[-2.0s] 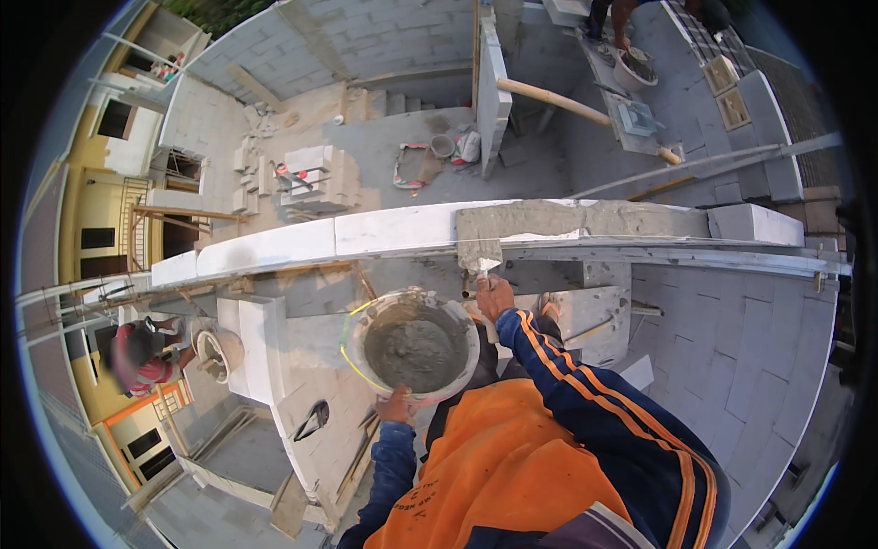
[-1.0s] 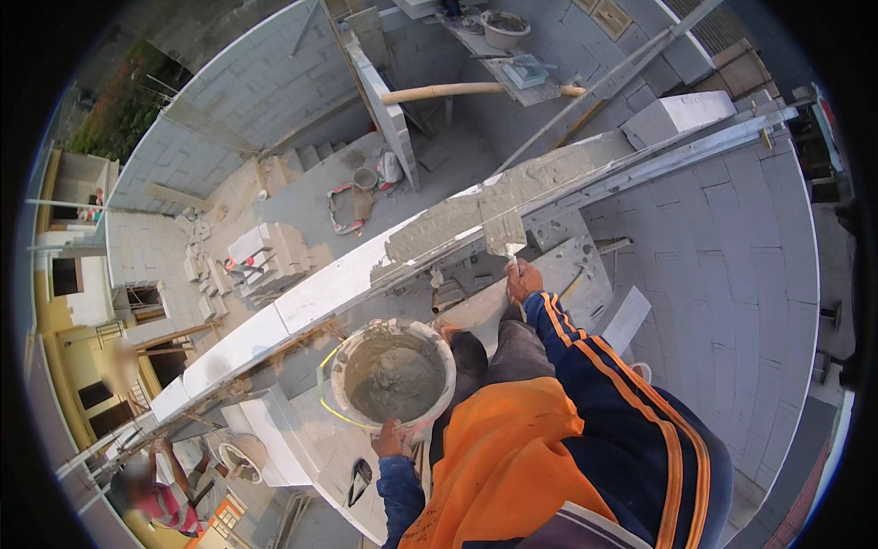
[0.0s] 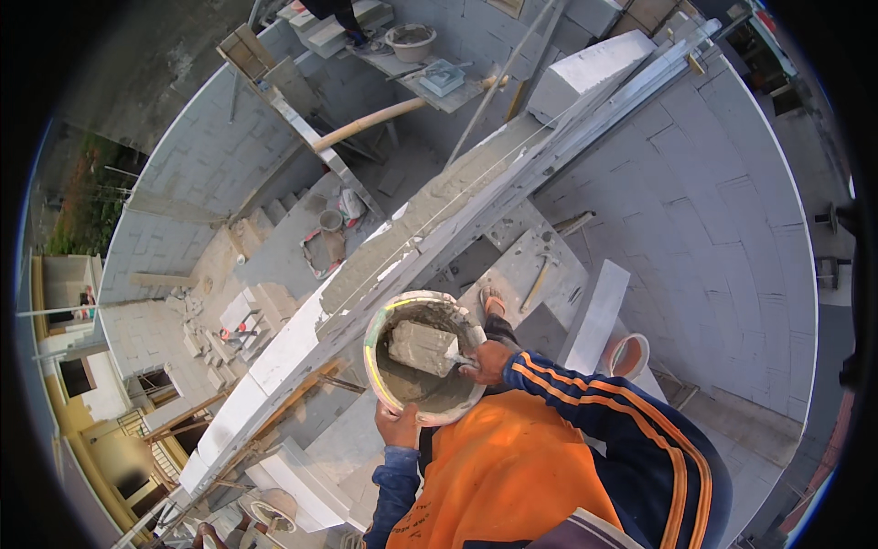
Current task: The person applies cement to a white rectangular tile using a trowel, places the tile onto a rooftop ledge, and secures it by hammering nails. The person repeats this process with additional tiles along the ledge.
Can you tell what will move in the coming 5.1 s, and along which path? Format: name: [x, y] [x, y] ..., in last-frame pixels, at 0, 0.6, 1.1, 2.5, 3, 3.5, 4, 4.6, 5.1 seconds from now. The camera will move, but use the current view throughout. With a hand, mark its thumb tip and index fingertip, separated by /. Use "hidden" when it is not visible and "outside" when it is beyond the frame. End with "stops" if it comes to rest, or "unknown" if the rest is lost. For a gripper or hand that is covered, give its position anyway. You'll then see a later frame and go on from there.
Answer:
mortar bucket with yellow handle: [425, 358] [451, 338] [473, 322] [474, 320] [483, 321] [501, 298] [520, 285] [521, 280] [519, 275]
trowel with wooden handle: [434, 351] [536, 219] [609, 183] [605, 171] [551, 162] [534, 298] [521, 309] [492, 305] [486, 319]
left hand: [413, 404]/[401, 388] [440, 383]/[424, 369] [473, 371]/[455, 360] [478, 364]/[460, 357] [481, 364]/[465, 356] [501, 338]/[484, 329] [521, 328]/[504, 319] [507, 330]/[497, 312] [504, 321]/[497, 302]
right hand: [465, 368]/[470, 358] [579, 230]/[580, 226] [637, 170]/[635, 183] [630, 200]/[631, 189] [570, 178]/[574, 169] [587, 294]/[583, 284] [541, 302]/[541, 299] [531, 308]/[535, 306] [532, 317]/[532, 315]

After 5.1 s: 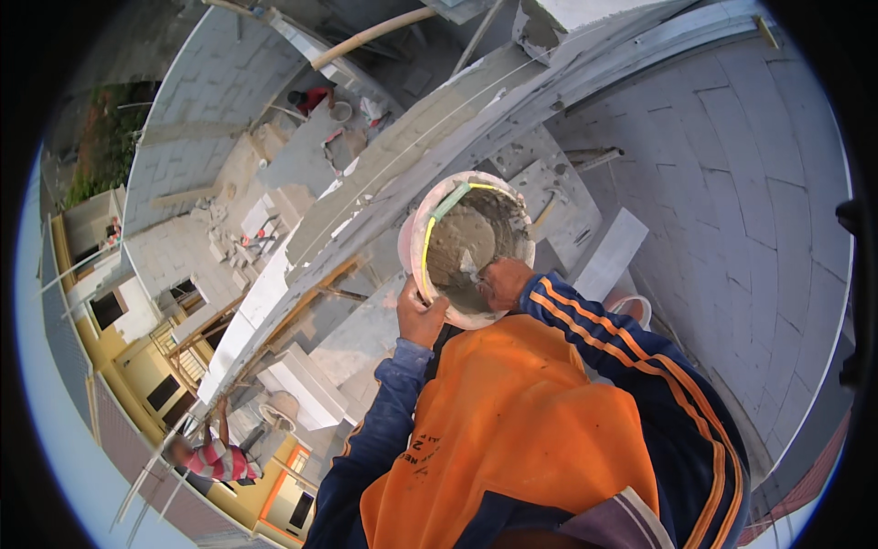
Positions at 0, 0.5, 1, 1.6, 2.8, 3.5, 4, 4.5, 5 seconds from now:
mortar bucket with yellow handle: [468, 248] [438, 250] [428, 274] [450, 258] [405, 290] [422, 298] hidden hidden hidden
trowel with wooden handle: [468, 258] [537, 171] [594, 127] [666, 56] [411, 281] stops
left hand: [441, 299]/[437, 277] [421, 304]/[407, 286] [419, 322]/[405, 308] [431, 307]/[416, 286] [423, 313]/[429, 314] [440, 301]/[454, 300] [441, 247]/[439, 251] [586, 258]/[573, 259] [600, 257]/[576, 252]
right hand: [484, 289]/[489, 284] [571, 206]/[580, 214] [633, 131]/[622, 149] [694, 110]/[702, 107] [546, 270]/[547, 260] [559, 293]/[563, 287] [591, 312]/[589, 315] [616, 281]/[609, 285] [614, 279]/[606, 279]

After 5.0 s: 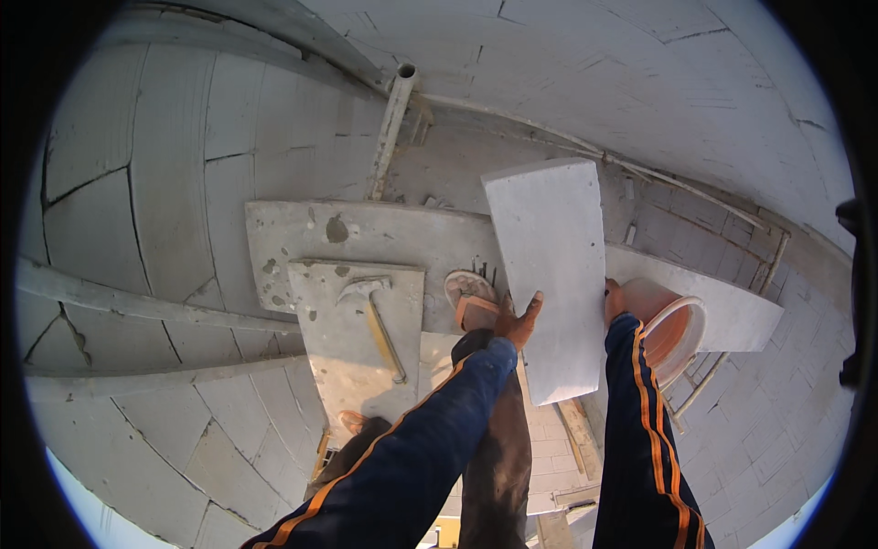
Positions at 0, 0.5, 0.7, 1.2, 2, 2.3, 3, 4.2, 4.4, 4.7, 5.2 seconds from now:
white rectangular concrete block: [551, 274] [552, 281] [552, 285] [595, 351] hidden hidden outside [150, 541] stops
left hand: [542, 295]/[505, 296] [520, 290]/[502, 293] [523, 293]/[508, 295] [529, 424]/[516, 386] unknown
right hand: [605, 277]/[593, 284] [610, 284]/[595, 285] [609, 292]/[598, 294] [588, 508]/[665, 418] unknown

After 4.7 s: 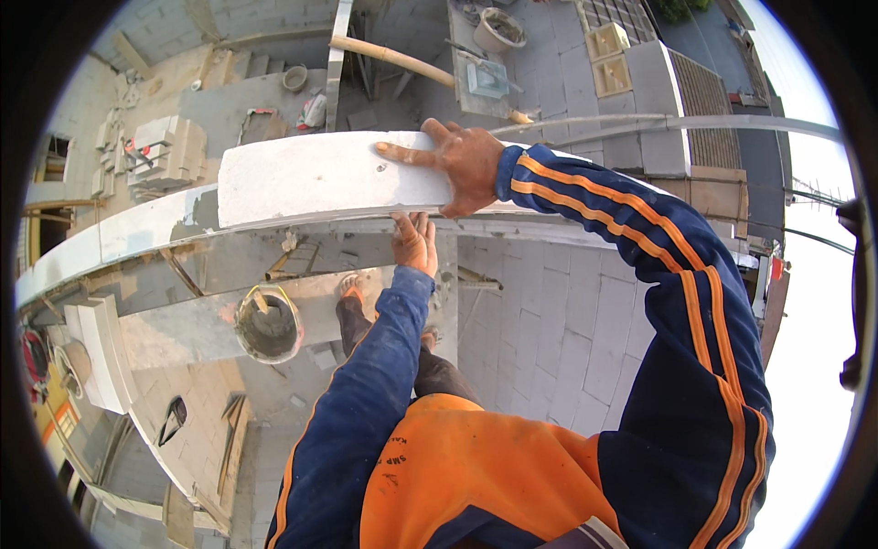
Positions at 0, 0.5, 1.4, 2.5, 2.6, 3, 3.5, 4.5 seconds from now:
white rectangular concrete block: [384, 174] [383, 171] [376, 167] [397, 180] [399, 182] [399, 176] [374, 176] [396, 143]
left hand: [392, 217]/[407, 212] [391, 216]/[409, 212] [406, 211]/[418, 207] [266, 236]/[257, 209] [265, 234]/[256, 210] [259, 233]/[247, 210] [251, 237]/[242, 213] [377, 318]/[366, 296]
right hand: [445, 210]/[377, 152] [449, 213]/[384, 154] [460, 203]/[395, 146] [459, 173]/[473, 118] [459, 167]/[475, 119] [474, 146]/[484, 118] [575, 140]/[566, 125] [412, 320]/[418, 325]

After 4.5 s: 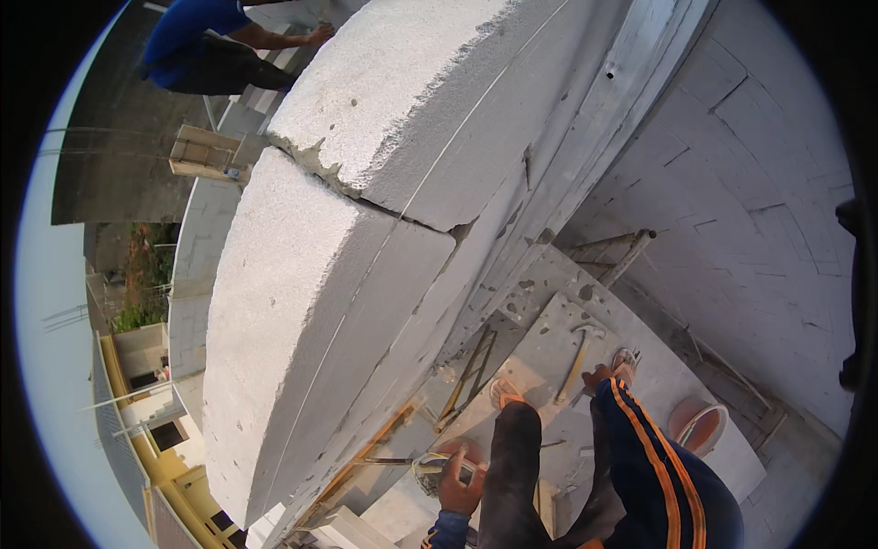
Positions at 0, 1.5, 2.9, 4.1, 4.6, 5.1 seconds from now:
claw hammer with wooden handle: [575, 361] [523, 42] [744, 185] [403, 151] [256, 431] [197, 448]
left hand: [485, 466]/[463, 449] [417, 256]/[386, 137] [387, 347]/[280, 249] [267, 488]/[295, 497] [255, 466]/[285, 466] [253, 457]/[297, 456]
right hand: [583, 375]/[599, 369] [652, 183]/outside [787, 330]/[804, 162] [547, 226]/[398, 99] [288, 480]/[221, 451] [209, 505]/[168, 467]

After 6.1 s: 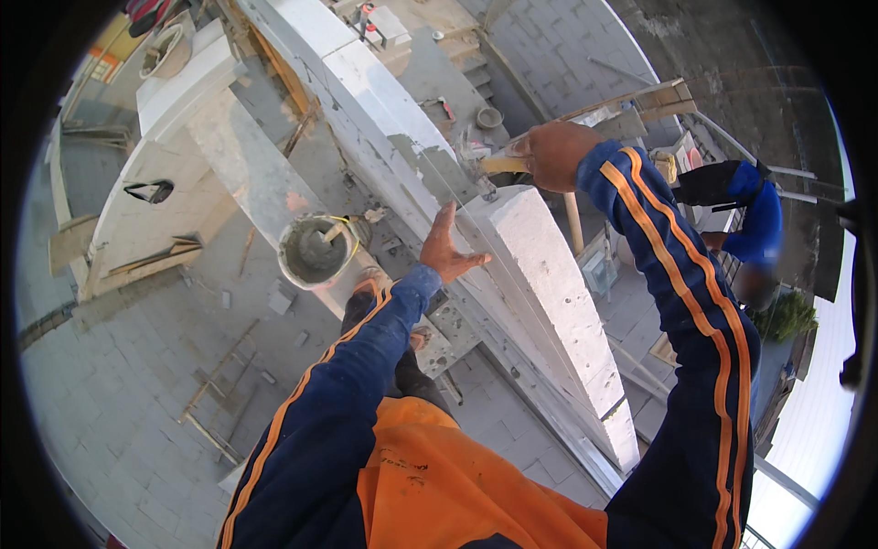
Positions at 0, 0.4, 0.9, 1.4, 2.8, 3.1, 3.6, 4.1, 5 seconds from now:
claw hammer with wooden handle: [499, 163] [489, 161] [479, 156] [482, 165] [585, 401] [584, 408] [586, 417] [590, 419] [608, 387]
left hand: [492, 260]/[454, 205] [495, 263]/[460, 211] [495, 264]/[462, 214] [495, 266]/[460, 214] [531, 343]/[574, 326] [526, 339]/[575, 326] [532, 357]/[572, 350] [536, 361]/[579, 354] [517, 332]/[567, 302]
right hand: [540, 167]/[519, 154] [534, 169]/[515, 157] [526, 172]/[506, 162] [520, 176]/[503, 162] [560, 424]/[559, 431] [558, 431]/[558, 437] [564, 435]/[562, 442] [569, 439]/[566, 445] [592, 416]/[593, 420]

